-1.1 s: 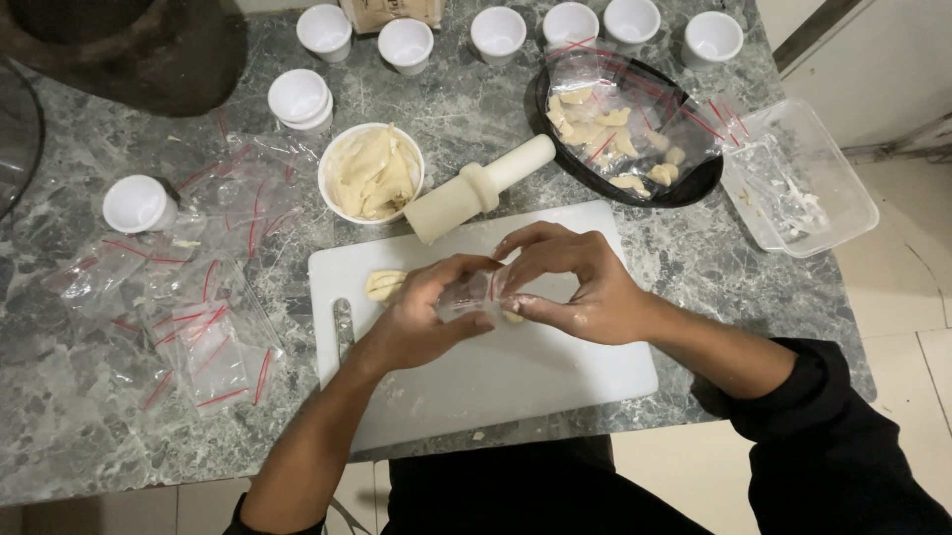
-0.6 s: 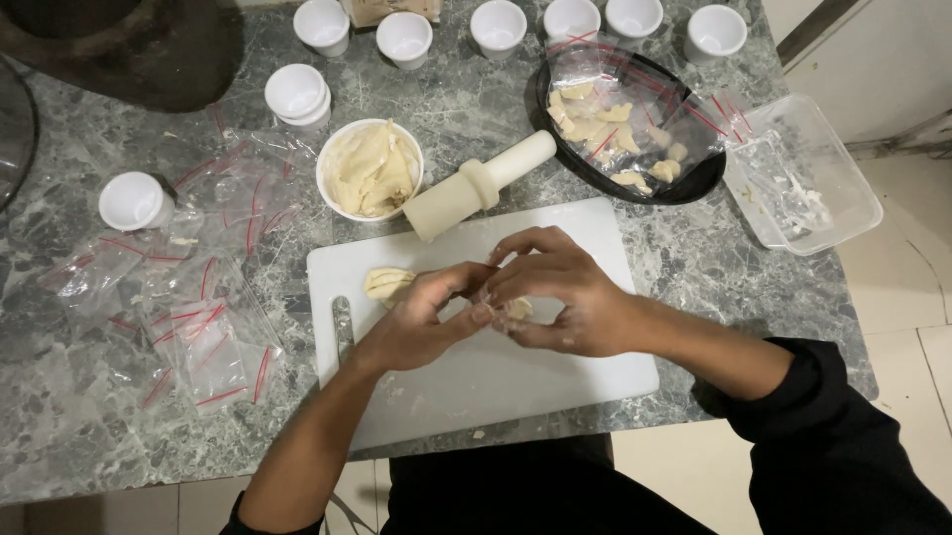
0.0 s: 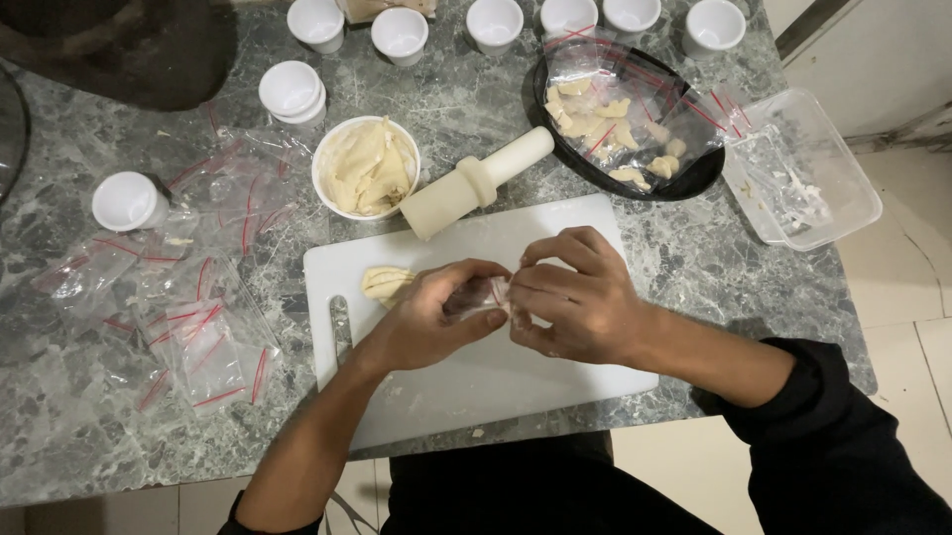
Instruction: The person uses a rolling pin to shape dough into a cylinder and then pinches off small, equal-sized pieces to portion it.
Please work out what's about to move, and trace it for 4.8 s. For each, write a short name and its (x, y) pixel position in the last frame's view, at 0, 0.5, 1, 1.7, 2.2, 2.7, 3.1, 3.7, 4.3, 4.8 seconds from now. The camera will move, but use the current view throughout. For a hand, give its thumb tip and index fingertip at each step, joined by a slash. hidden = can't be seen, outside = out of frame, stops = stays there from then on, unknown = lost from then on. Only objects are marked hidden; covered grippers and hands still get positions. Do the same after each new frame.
small clear zip bag with red seal: (482, 296) (471, 296) (464, 296) (476, 297) (457, 273) (471, 274) (496, 299) (495, 304) (490, 312) (645, 95)
small pale dough piece: (516, 308) (516, 308) (516, 308) hidden hidden (535, 239) (507, 294) (498, 301) (576, 182) (629, 102)
left hand: (510, 322)/(507, 280) (493, 306)/(501, 275) (492, 307)/(499, 271) (504, 323)/(494, 261) (443, 259)/(483, 242) (475, 279)/(498, 263) (500, 311)/(520, 287) (505, 320)/(523, 289) (507, 348)/(520, 275) (454, 260)/(475, 245)
right hand: (514, 296)/(513, 308) (506, 302)/(494, 294) (504, 320)/(471, 297) (518, 323)/(503, 318) (523, 302)/(505, 296) (548, 248)/(539, 235) (529, 293)/(513, 296) (520, 318)/(503, 310) (518, 323)/(508, 324) (679, 75)/(675, 70)

